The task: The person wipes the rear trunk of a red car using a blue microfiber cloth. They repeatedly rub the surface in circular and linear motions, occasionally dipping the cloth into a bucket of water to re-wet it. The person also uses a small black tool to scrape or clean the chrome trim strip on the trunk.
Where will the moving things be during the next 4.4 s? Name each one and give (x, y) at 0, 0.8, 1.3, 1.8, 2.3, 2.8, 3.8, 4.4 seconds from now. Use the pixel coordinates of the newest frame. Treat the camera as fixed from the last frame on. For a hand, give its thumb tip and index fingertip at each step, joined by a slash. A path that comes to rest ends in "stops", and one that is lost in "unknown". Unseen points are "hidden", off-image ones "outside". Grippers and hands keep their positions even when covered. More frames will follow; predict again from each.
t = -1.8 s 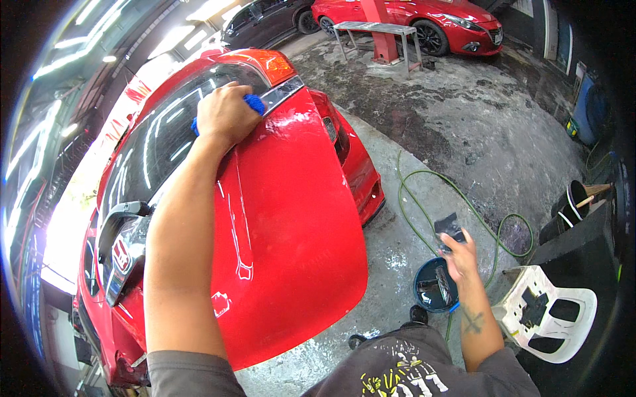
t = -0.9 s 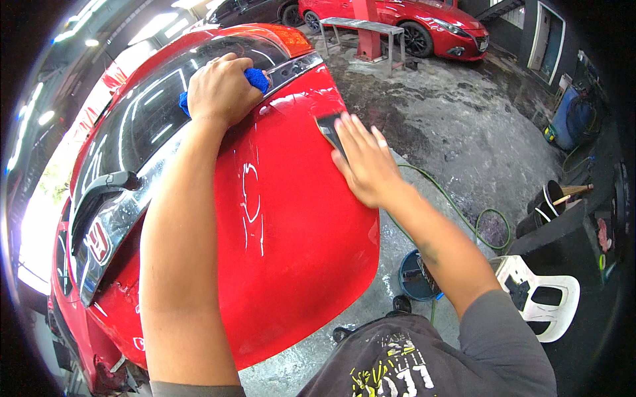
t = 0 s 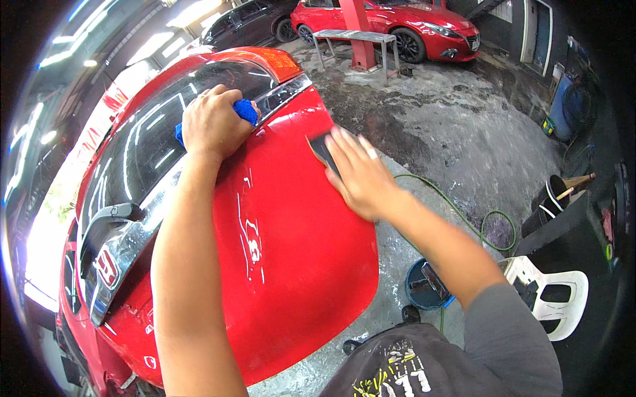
small black sanding pad: (325, 150) (322, 146) (305, 126) (298, 142) (289, 175) (295, 262) (286, 273) (272, 146)
left hand: (248, 106)/(237, 103) (242, 113)/(239, 100) (247, 109)/(245, 94) (244, 109)/(245, 92) (247, 106)/(247, 91) (252, 103)/(253, 88) stops
right hand: (330, 177)/(334, 142) (317, 182)/(314, 147) (304, 162)/(301, 128) (298, 178)/(295, 143) (291, 213)/(290, 175) (295, 304)/(286, 268) (288, 313)/(275, 278) (271, 187)/(269, 147)

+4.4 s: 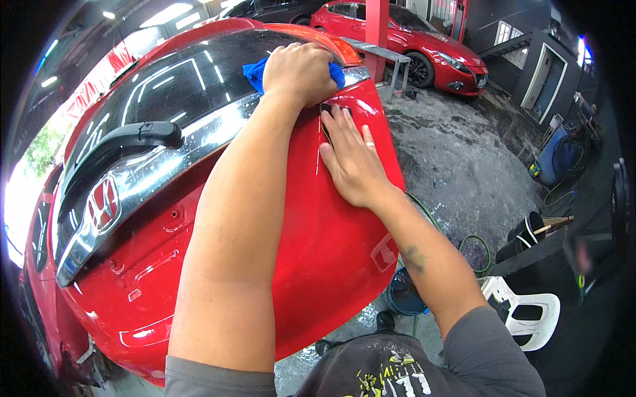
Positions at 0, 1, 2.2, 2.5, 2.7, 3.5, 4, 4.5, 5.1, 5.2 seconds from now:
blue microfiber cloth: (288, 73) (300, 79) (271, 83) (266, 85) (262, 88) (270, 84) (265, 87) (265, 87) (270, 84) (277, 81)
small black sanding pad: (333, 118) (450, 219) (346, 120) (345, 124) (300, 148) (345, 100) (330, 129) (372, 160) (382, 159) (384, 126)
left hand: (322, 79)/(323, 64) (323, 83)/(326, 74) (291, 81)/(286, 74) (298, 80)/(285, 77) (288, 84)/(285, 77) (298, 83)/(295, 73) (293, 81)/(283, 75) (287, 82)/(280, 77) (300, 75)/(283, 69) (301, 74)/(289, 64)
right hand: (322, 156)/(327, 118) (446, 223)/(451, 214) (343, 137)/(345, 102) (345, 133)/(349, 100) (299, 166)/(306, 123) (335, 109)/(351, 87) (324, 141)/(335, 107) (368, 168)/(373, 139) (379, 172)/(382, 142) (378, 139)/(381, 115)

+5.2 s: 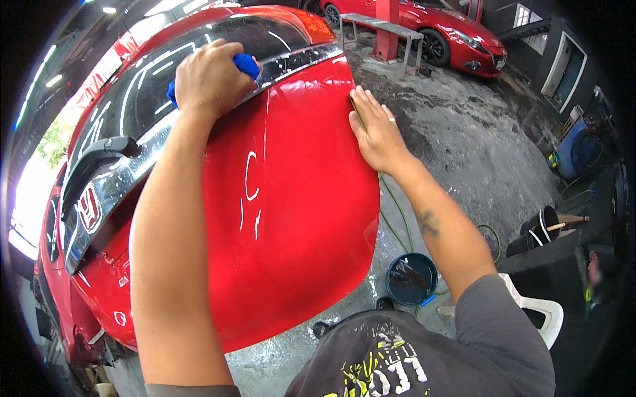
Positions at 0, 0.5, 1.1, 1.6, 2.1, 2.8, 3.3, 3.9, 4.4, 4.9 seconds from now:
blue microfiber cloth: (225, 74) (222, 75) (325, 200) (288, 306) (260, 331) (182, 359) (239, 374) (320, 328) (401, 284) (383, 287)
small black sanding pad: (357, 107) (434, 233) (433, 254) (445, 277) hidden hidden hidden (434, 334) (418, 285) (431, 285)
left hand: (248, 63)/(238, 55) (239, 66)/(235, 62) (373, 195)/(366, 196) (319, 304)/(315, 300) (288, 336)/(281, 333) (191, 353)/(180, 355) (214, 371)/(226, 368) (322, 315)/(324, 316) (402, 293)/(400, 275) (387, 290)/(391, 284)
right hand: (349, 122)/(355, 95) (432, 237)/(433, 229) (434, 253)/(437, 249) (449, 278)/(451, 273) (435, 300)/(433, 287) (433, 320)/(432, 311) (424, 328)/(430, 318) (439, 335)/(442, 331) (418, 293)/(422, 283) (401, 297)/(399, 297)

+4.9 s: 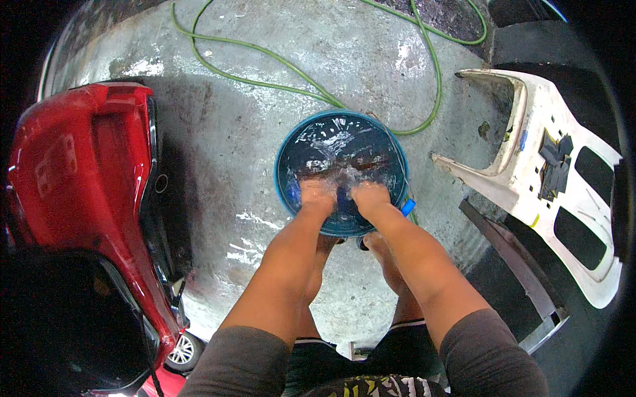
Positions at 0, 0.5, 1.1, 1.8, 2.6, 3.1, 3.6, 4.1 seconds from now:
blue microfiber cloth: (320, 196) (281, 263) hidden hidden hidden hidden hidden hidden
small black sanding pad: (397, 201) (439, 206) (487, 267) hidden hidden hidden hidden hidden
left hand: (329, 197)/(332, 177) (307, 274)/(261, 230) unknown
right hand: (360, 196)/(358, 195) (436, 220)/(443, 196) (494, 260)/(490, 250) unknown

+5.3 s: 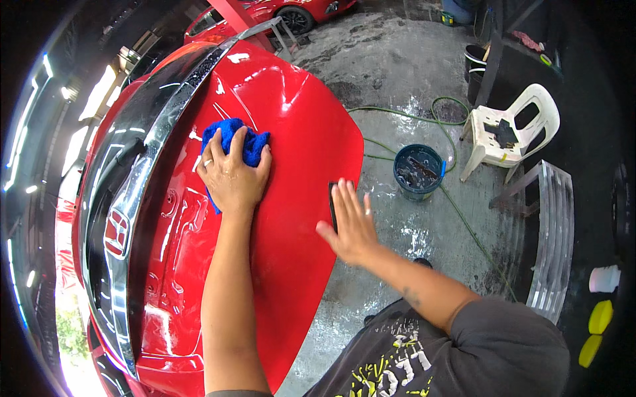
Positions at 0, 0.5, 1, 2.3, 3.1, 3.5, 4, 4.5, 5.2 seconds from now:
small black sanding pad: (335, 199) (354, 139) (337, 123) (354, 123) (327, 105) (314, 92) (305, 89) (287, 69) (289, 120)
left hand: (263, 148)/(241, 128) (269, 143)/(247, 122) (261, 154)/(241, 133) (253, 157)/(234, 135) (257, 155)/(238, 132) (256, 156)/(238, 131) (255, 162)/(236, 138) (243, 161)/(234, 142) (254, 152)/(241, 133)
right hand: (317, 225)/(339, 186) (333, 155)/(357, 130) (333, 150)/(339, 116) (362, 140)/(360, 120) (329, 124)/(332, 99) (318, 110)/(319, 86) (313, 105)/(309, 83) (294, 83)/(286, 65) (305, 150)/(307, 119)

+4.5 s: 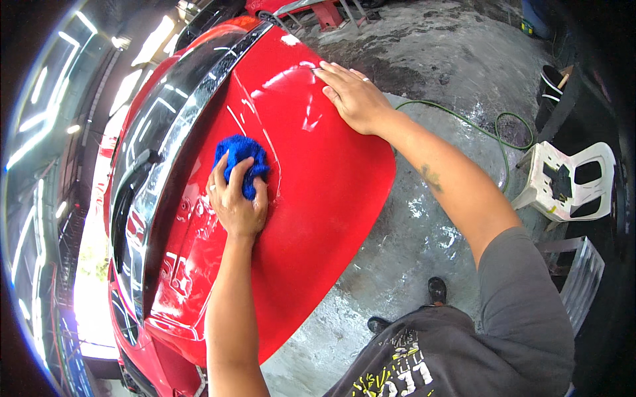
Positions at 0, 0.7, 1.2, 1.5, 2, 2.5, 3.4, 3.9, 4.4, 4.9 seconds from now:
blue microfiber cloth: (240, 164) (245, 163) (242, 164) (250, 156) (245, 163) (241, 165) (240, 164) (282, 110) (280, 79) (222, 202)
small black sanding pad: (318, 72) (310, 139) (304, 192) (300, 112) hidden hidden hidden (474, 134) hidden hidden
left hand: (255, 179)/(247, 159) (267, 172)/(254, 151) (265, 172)/(254, 152) (274, 165)/(264, 144) (266, 169)/(256, 149) (264, 173)/(254, 153) (267, 178)/(255, 155) (315, 119)/(305, 105) (309, 84)/(299, 74) (246, 209)/(231, 204)
right hand: (323, 91)/(319, 66) (324, 174)/(332, 139) (303, 230)/(305, 193) (297, 146)/(303, 114) (292, 178)/(292, 141) (286, 185)/(280, 151) (246, 127)/(243, 101) (491, 124)/(475, 108) (323, 35)/(310, 31) (261, 88)/(248, 69)

